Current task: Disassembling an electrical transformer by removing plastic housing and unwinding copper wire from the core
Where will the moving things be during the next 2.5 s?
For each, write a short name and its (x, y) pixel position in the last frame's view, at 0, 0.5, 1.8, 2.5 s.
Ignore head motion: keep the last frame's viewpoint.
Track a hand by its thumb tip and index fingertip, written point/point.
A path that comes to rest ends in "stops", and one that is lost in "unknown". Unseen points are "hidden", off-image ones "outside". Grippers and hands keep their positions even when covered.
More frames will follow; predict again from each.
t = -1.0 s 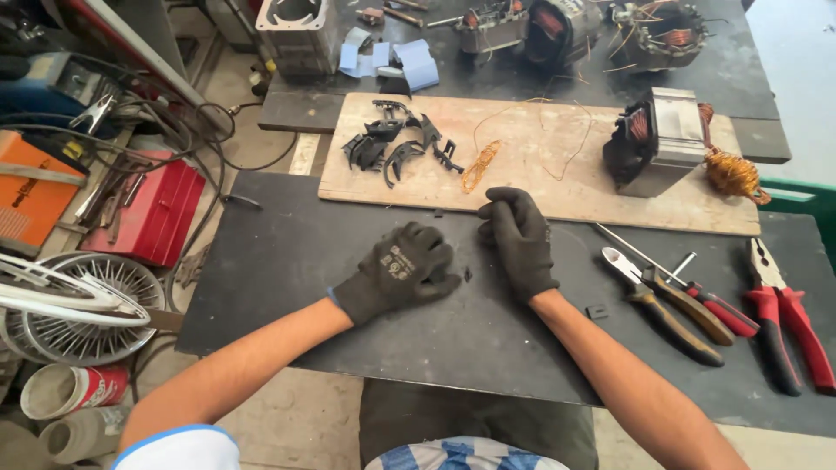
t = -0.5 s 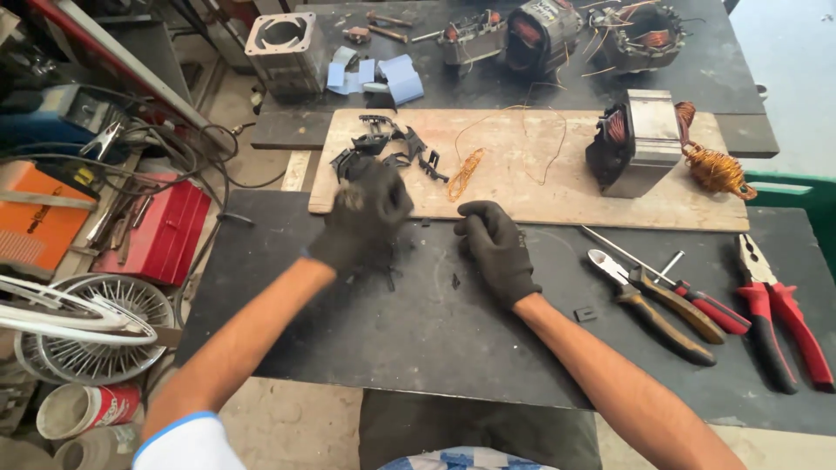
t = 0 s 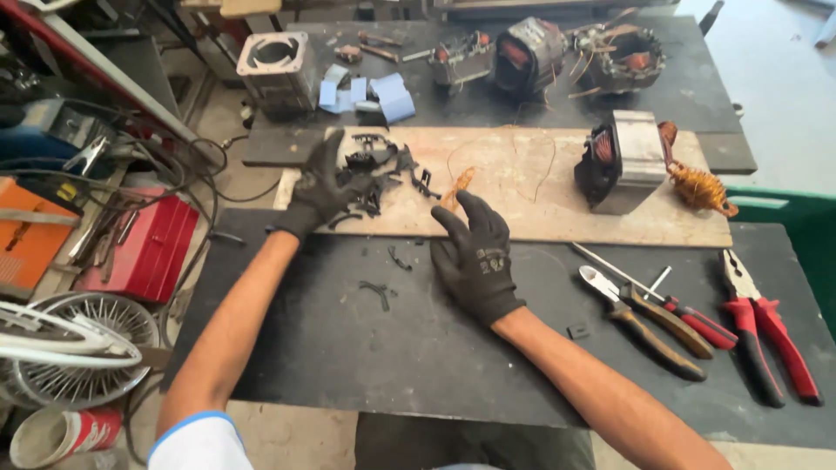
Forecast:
pile of black plastic fragments: (379, 170) (418, 160) stops
forked black plastic piece: (379, 291) (379, 291) (367, 213) hidden
left hand: (374, 176)/(343, 123) (410, 155)/(394, 128) (370, 218)/(361, 200) (406, 224)/(404, 206)
right hand: (439, 242)/(438, 205) (453, 228)/(456, 206) (441, 286)/(448, 275) (440, 283)/(444, 276)

